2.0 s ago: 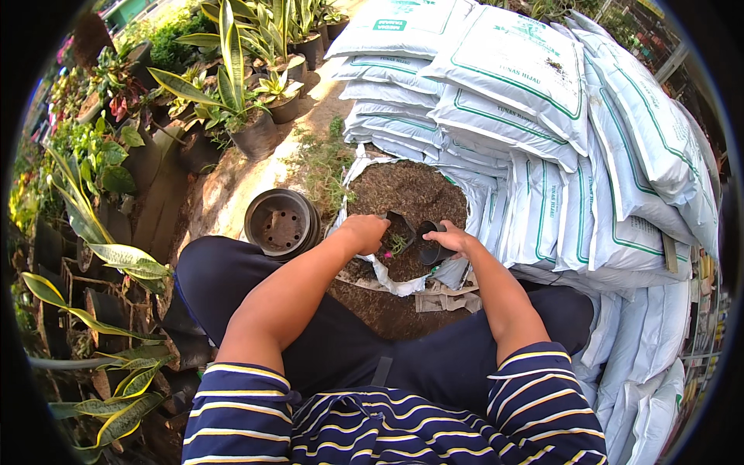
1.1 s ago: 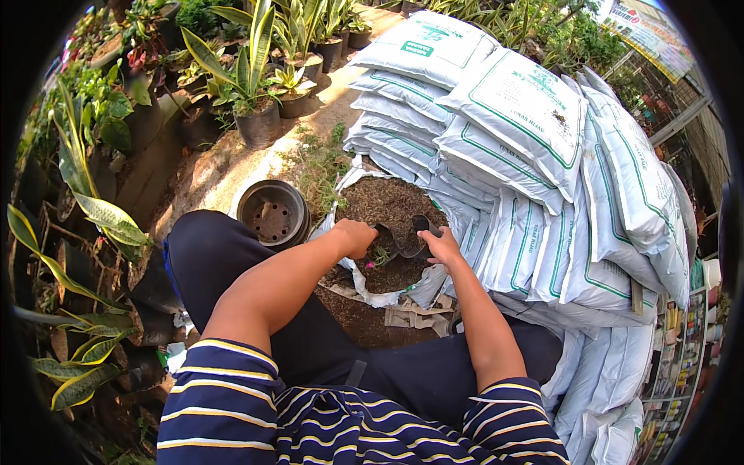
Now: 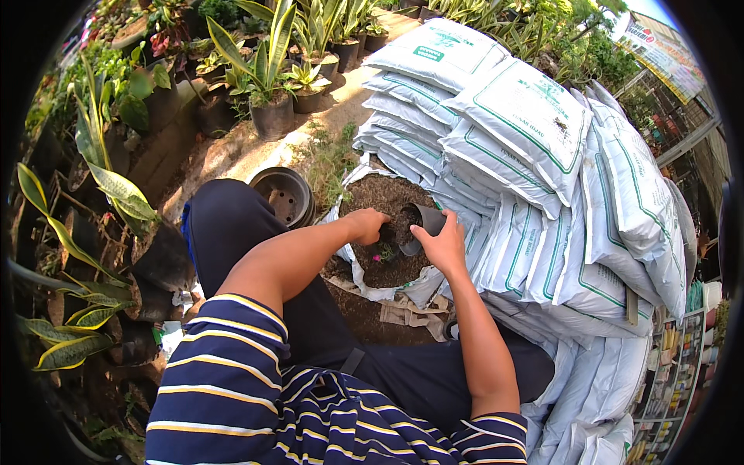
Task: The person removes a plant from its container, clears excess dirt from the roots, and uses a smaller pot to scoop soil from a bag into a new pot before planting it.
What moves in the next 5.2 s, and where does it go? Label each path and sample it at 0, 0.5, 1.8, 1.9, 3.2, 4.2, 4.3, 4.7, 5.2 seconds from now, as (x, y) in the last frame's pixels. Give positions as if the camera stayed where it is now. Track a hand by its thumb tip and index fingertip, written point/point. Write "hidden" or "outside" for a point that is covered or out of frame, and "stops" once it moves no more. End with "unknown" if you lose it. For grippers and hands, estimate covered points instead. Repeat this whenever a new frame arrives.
small dark plastic pot: (423, 227) (419, 217) (440, 230) (436, 234) hidden (439, 252) stops
black polybag with pink-flowered plant: (381, 243) (382, 243) (381, 239) (381, 239) (388, 229) (376, 232) (377, 231) (387, 240) (391, 245)
left hand: (373, 234)/(387, 219) (375, 233)/(388, 220) (374, 231)/(387, 215) (373, 231)/(387, 215) (368, 228)/(372, 212) (366, 226)/(370, 202) (368, 225)/(374, 204) (375, 233)/(373, 226) (381, 239)/(386, 234)
right hand: (414, 229)/(448, 212) (409, 228)/(443, 202) (424, 243)/(448, 219) (423, 247)/(445, 223) (399, 229)/(398, 237) (387, 237)/(386, 246) (389, 234)/(390, 245) (402, 239)/(405, 243) (396, 253)/(405, 253)

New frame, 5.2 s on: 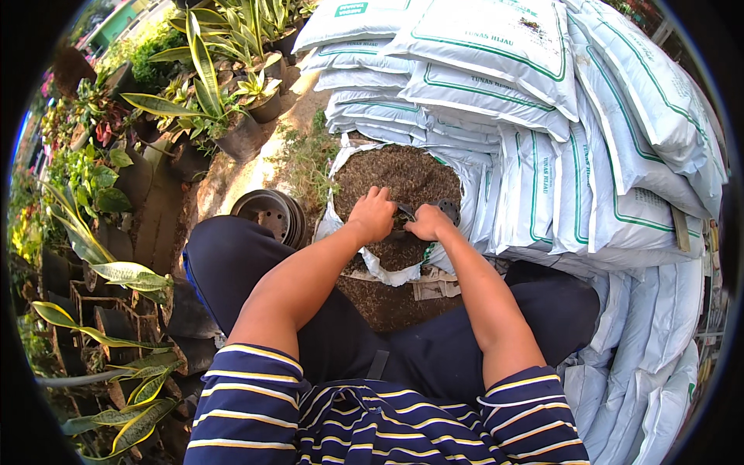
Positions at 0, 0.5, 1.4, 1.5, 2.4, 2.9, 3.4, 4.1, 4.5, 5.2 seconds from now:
black polybag with pink-flowered plant: (400, 221) (400, 214) (389, 195) (388, 187) (324, 145) (353, 153) (360, 155) (350, 155) (317, 138) (283, 127)
left hand: (386, 219)/(389, 211) (387, 206)/(384, 191) (371, 197)/(378, 177) (365, 187)/(370, 164) (299, 117)/(298, 115) (305, 156)/(304, 137) (321, 168)/(317, 151) (322, 179)/(324, 168) (303, 130)/(311, 136) (275, 131)/(285, 130)
right hand: (407, 227)/(418, 223) (413, 215)/(420, 202) (408, 181)/(410, 185) (402, 173)/(404, 176) (366, 122)/(332, 138) (387, 145)/(366, 155) (391, 159)/(374, 162) (384, 154)/(366, 162) (341, 129)/(329, 140) (294, 109)/(291, 122)

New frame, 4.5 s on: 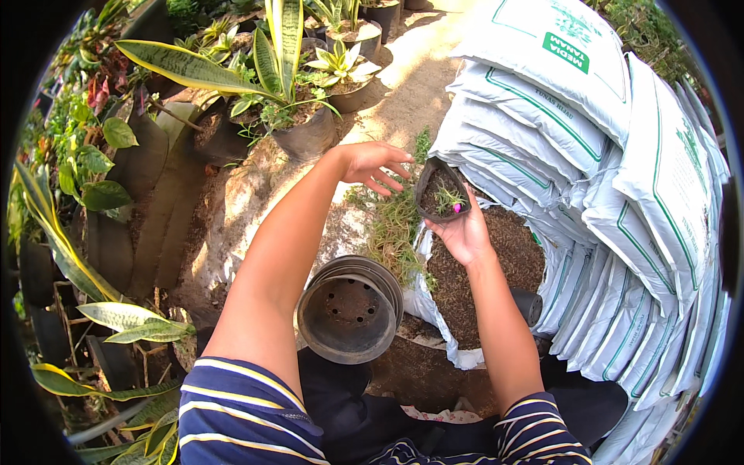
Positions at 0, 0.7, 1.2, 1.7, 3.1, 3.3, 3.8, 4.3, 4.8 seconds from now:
black polybag with pink-flowered plant: (442, 193) (372, 135) (370, 120) (372, 122) (385, 108) stops
left hand: (409, 160)/(410, 163) (355, 134)/(366, 133) (359, 136)/(357, 127) (370, 139)/(366, 120) (541, 237)/(547, 213) (575, 314)/(586, 291) (626, 424)/(632, 417) (569, 411)/(578, 407) (565, 410)/(573, 405)
right hand: (466, 183)/(439, 184) (393, 115)/(376, 126) (377, 122)/(392, 121) (392, 115)/(395, 118) (560, 335)/(559, 299) (592, 392)/(601, 356) (614, 442)/(625, 422) (560, 391)/(565, 386) (538, 385)/(551, 377)

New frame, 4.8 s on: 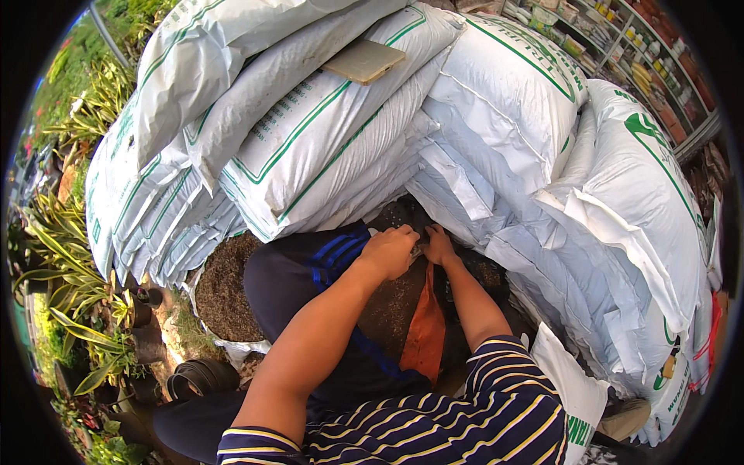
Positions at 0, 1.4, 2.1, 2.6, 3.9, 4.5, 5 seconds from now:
plain black polybag: (421, 243) (182, 269) (205, 335) (223, 338) (224, 333) (196, 337) (213, 338)
left hand: (406, 255)/(415, 237) (159, 280)/(150, 258) (191, 353)/(195, 343) (206, 352)/(199, 326) (220, 358)/(215, 332) (161, 344)/(166, 316) (176, 331)/(192, 318)
right hand: (422, 249)/(425, 229) (229, 319)/(207, 312) (243, 348)/(226, 340) (261, 347)/(238, 340) (249, 331)/(235, 320) (225, 349)/(204, 322) (235, 342)/(211, 326)

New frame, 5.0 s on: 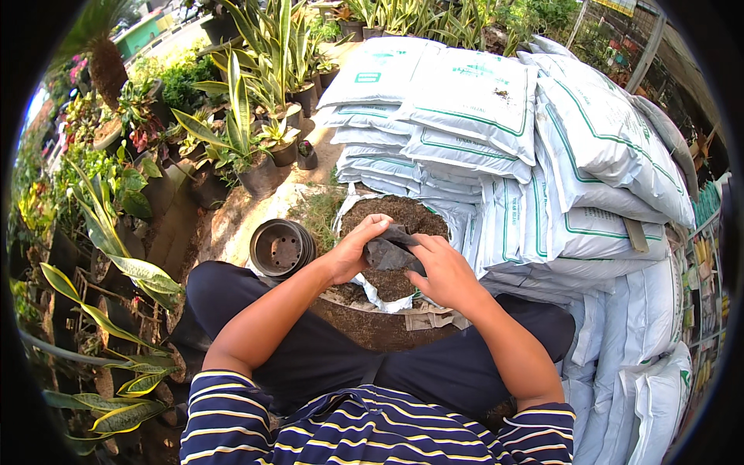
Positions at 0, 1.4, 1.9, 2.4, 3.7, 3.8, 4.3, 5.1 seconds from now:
small dark plastic pot: (425, 260) (425, 260) (425, 260) (427, 255) (459, 223) (452, 208) (446, 207) (408, 220)
plain black polybag: (393, 251) (406, 255) (375, 267) (357, 280) (391, 258) (386, 251) stops
left hand: (378, 213)/(394, 221) (387, 237)/(384, 225) (356, 258)/(368, 251) (341, 279)/(339, 273) (382, 255)/(374, 253) (378, 252)/(372, 251) stops
right hand: (412, 274)/(411, 245) (427, 269)/(432, 244) (414, 284)/(407, 260) (409, 268)/(417, 246) (446, 239)/(455, 212) (443, 222)/(448, 198) (439, 217)/(448, 199) (408, 241)/(405, 212)

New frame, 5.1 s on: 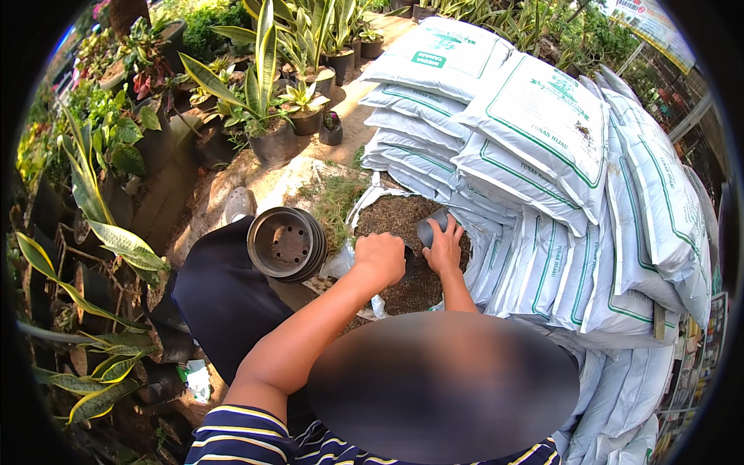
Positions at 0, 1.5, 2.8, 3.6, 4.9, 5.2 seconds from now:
small dark plastic pot: (434, 229) (425, 211) (453, 267) (449, 216) (454, 234) (445, 237)
plain black polybag: (407, 260) (398, 248) (389, 252) (388, 250) (385, 266) hidden
left hand: (402, 263)/(387, 258) (392, 255)/(379, 250) (383, 256)/(363, 250) (381, 257)/(368, 246) (376, 276)/(361, 267) (383, 278)/(372, 268)
right hand: (428, 252)/(432, 220) (424, 235)/(420, 204) (440, 271)/(467, 264) (439, 235)/(460, 199) (445, 246)/(460, 224) (433, 253)/(448, 230)

